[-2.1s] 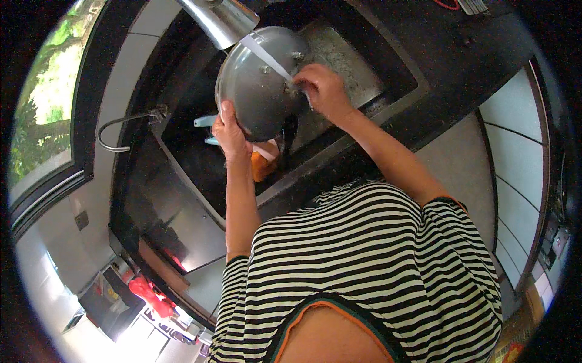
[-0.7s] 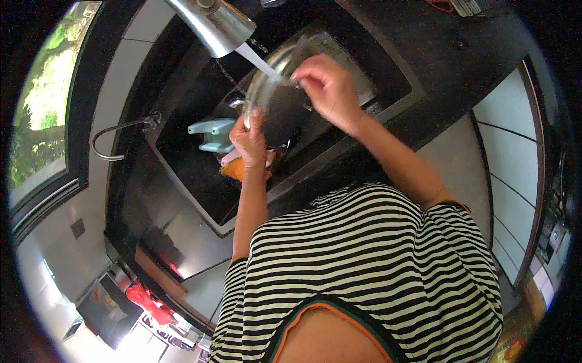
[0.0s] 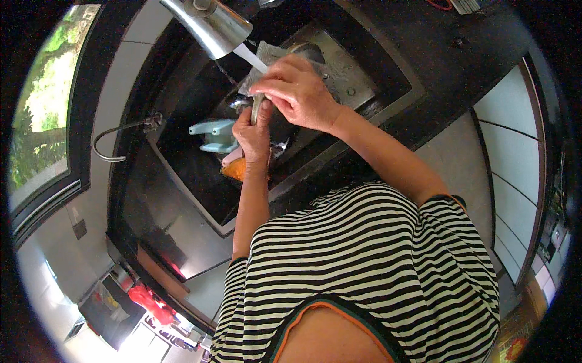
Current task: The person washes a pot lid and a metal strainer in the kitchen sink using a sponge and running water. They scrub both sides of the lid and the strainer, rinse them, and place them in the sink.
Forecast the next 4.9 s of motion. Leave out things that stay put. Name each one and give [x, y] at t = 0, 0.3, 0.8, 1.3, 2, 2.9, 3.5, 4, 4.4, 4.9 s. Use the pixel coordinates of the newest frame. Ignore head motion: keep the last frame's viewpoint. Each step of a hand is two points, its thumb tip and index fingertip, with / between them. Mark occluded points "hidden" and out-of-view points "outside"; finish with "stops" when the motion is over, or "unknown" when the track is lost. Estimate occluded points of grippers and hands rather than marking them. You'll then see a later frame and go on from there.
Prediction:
metal pressure cooker lid: [271, 89] [275, 86] [261, 82] [302, 85] [310, 84] [293, 102] [284, 97] [289, 96] [288, 95] [284, 95]
gray mesh scouring cloth: [273, 60] [349, 65] [294, 83] [345, 80] hidden hidden [277, 89] [268, 90] [266, 88] [274, 93]
left hand: [264, 101]/[262, 117] [238, 100]/[248, 104] [247, 96]/[247, 102] [303, 119]/[286, 120] [246, 111]/[225, 101] [262, 180]/[277, 172] [292, 153]/[282, 138] [298, 151]/[282, 134] stops
right hand: [276, 85]/[266, 80] [310, 39]/[303, 33] [303, 88]/[293, 69] [346, 68]/[341, 57] [362, 81]/[356, 68] [337, 61]/[336, 59] [274, 86]/[269, 79] [266, 89]/[264, 80] [268, 86]/[260, 77] [281, 94]/[272, 84]

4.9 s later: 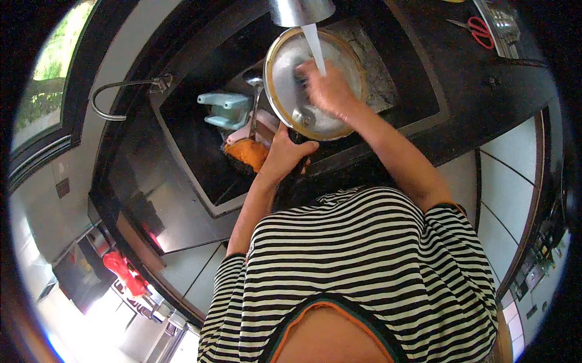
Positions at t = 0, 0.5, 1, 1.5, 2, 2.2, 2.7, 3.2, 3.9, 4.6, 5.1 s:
metal pressure cooker lid: [315, 83] [319, 86] [313, 80] [304, 77] [298, 81] [303, 87] [315, 87] [304, 85] [317, 95] [314, 95] [319, 95]
gray mesh scouring cloth: [302, 78] [286, 75] [310, 84] [314, 116] [320, 98] [324, 94] [290, 76] [317, 127] [342, 51] [299, 85] [317, 69]
left hand: [317, 144]/[301, 120] [319, 147]/[302, 123] [317, 143]/[294, 112] [318, 141]/[293, 113] [310, 140]/[285, 112] [309, 146]/[284, 116] [321, 147]/[298, 120] [307, 148]/[291, 125] [311, 160]/[298, 136] [313, 156]/[302, 133] [315, 156]/[303, 130]
right hand: [309, 81]/[302, 69] [292, 75]/[286, 64] [318, 85]/[304, 79] [325, 112]/[311, 107] [335, 96]/[323, 87] [333, 93]/[326, 83] [290, 75]/[287, 70] [332, 131]/[317, 131] [339, 71]/[336, 62] [309, 91]/[306, 86] [303, 56]/[303, 59]

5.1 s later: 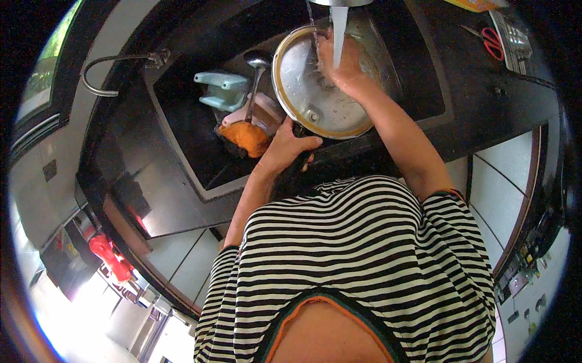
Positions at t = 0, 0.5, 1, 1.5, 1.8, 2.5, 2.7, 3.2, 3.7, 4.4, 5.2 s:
metal pressure cooker lid: [325, 82] [314, 74] [325, 75] [332, 78] [339, 74] [355, 79] [346, 78] [332, 77] [308, 64] [319, 62] [328, 59]
gray mesh scouring cloth: [325, 56] [344, 79] [314, 45] [344, 35] [291, 94] [299, 44] [293, 90] [331, 78] [359, 72] [392, 78] [391, 89]
left hand: [317, 141]/[305, 115] [310, 134]/[292, 104] [312, 130]/[293, 91] [318, 137]/[299, 99] [323, 135]/[310, 108] [331, 136]/[327, 114] [325, 136]/[321, 117] [316, 140]/[307, 113] [304, 131]/[289, 104] [280, 119]/[272, 80] [297, 100]/[281, 90]
right hand: [312, 42]/[311, 45] [348, 84]/[348, 79] [337, 62]/[316, 45] [334, 50]/[325, 24] [307, 115]/[289, 101] [318, 66]/[295, 49] [311, 105]/[292, 88] [350, 12]/[349, 4] [363, 76]/[363, 68] [399, 49]/[382, 55] [386, 64]/[373, 50]

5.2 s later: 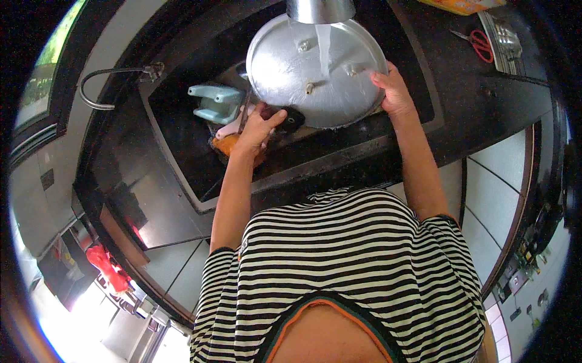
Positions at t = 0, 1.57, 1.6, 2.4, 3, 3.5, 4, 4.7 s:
metal pressure cooker lid: [316, 71] [316, 94] stops
gray mesh scouring cloth: [378, 98] [364, 117] stops
steel wool scrubber: [224, 160] [224, 160] [224, 160] [234, 155] [172, 175] [358, 113] [388, 76] hidden
chrome faucet lever: hidden hidden hidden hidden hidden outside [386, 4] hidden
left hand: [287, 113]/[272, 103] [329, 132]/[332, 120] [330, 133]/[332, 120] [226, 145]/[222, 135] [172, 178]/[158, 178] [358, 98]/[356, 79] [345, 129]/[339, 112] [353, 118]/[349, 101]
right hand: [371, 73]/[360, 60] [308, 62]/[308, 67] [305, 63]/[305, 67] [349, 115]/[349, 114] [303, 82]/[303, 77] [358, 101]/[353, 85] [387, 3]/outside [362, 71]/[359, 57]

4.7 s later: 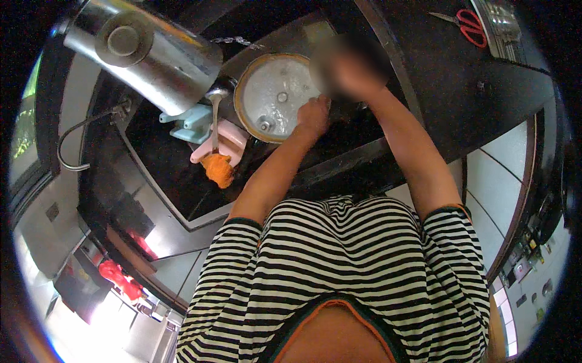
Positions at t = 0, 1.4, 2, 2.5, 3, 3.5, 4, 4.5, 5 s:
metal pressure cooker lid: [282, 97] [264, 115] [264, 106] [265, 102] [270, 99] [271, 110] stops
steel wool scrubber: hidden [264, 99] [295, 87] [283, 99] [299, 96] [299, 127] [295, 120] [306, 106] [302, 128]
left hand: [327, 119]/[321, 101] [270, 115]/[259, 112] [277, 117]/[255, 107] [273, 110]/[255, 103] [278, 110]/[259, 102] [280, 118]/[261, 110] [281, 118]/[263, 111] [286, 120]/[267, 109] [281, 117]/[264, 112]
right hand: [329, 69]/[324, 54] [265, 123]/[259, 108] [281, 75]/[274, 61] [264, 84]/[261, 78] [275, 72]/[276, 68] [276, 99]/[278, 93] [275, 99]/[281, 92] [286, 76]/[284, 67] [278, 91]/[275, 83]

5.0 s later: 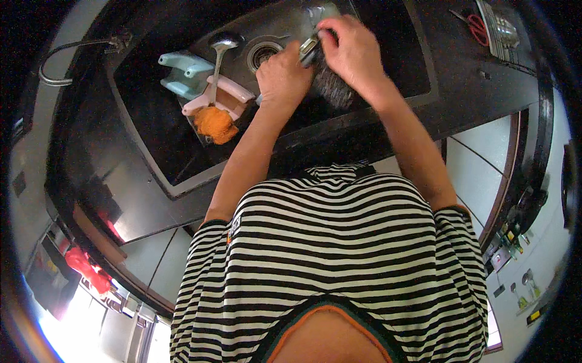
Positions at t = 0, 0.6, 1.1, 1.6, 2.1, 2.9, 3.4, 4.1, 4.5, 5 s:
metal pressure cooker lid: [306, 54] [314, 51] [310, 58] [321, 56] [300, 62] [315, 53] [302, 57] [299, 60] [295, 62] [292, 66]
steel wool scrubber: [332, 77] [344, 64] [337, 85] [354, 65] [335, 104] [351, 66] [334, 95] [339, 97] [342, 88] [340, 84]
left hand: [309, 64]/[294, 56] [313, 60]/[304, 52] [315, 69]/[302, 56] [320, 72]/[313, 57] [312, 77]/[304, 65] [322, 70]/[315, 50] [310, 73]/[306, 62] [306, 71]/[310, 54] [303, 73]/[306, 58] [308, 81]/[303, 65]
right hand: [322, 33]/[321, 24] [329, 22]/[335, 16] [323, 40]/[328, 34] [344, 27]/[351, 22] [318, 59]/[325, 53] [339, 26]/[346, 19] [315, 49]/[321, 40] [320, 52]/[327, 44] [323, 49]/[330, 43] [324, 47]/[333, 41]

